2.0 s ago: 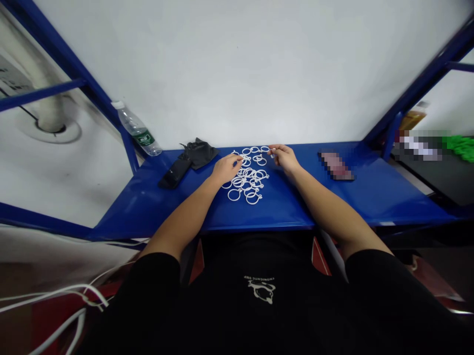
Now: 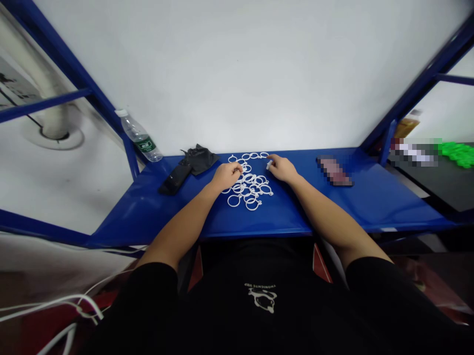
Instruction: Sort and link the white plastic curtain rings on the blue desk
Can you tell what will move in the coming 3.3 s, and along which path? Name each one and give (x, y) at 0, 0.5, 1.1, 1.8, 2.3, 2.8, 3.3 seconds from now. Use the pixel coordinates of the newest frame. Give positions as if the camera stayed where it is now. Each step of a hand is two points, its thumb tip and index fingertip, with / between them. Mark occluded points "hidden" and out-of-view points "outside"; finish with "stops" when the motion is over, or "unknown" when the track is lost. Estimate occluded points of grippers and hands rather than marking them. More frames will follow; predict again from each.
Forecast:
white plastic curtain ring: (270, 165) (263, 166) (257, 172) (257, 172) (257, 172) (257, 172) (258, 162)
left hand: (235, 172)/(242, 172) (237, 168)/(242, 167) (231, 166)/(237, 164) (232, 166)/(232, 166) (232, 163)/(233, 161) (231, 165)/(237, 162) (232, 168)/(240, 167)
right hand: (269, 167)/(265, 158) (267, 167)/(262, 155) (269, 163)/(263, 161) (267, 165)/(262, 166) (267, 169)/(258, 166) (264, 170)/(257, 167) (261, 163)/(263, 163)

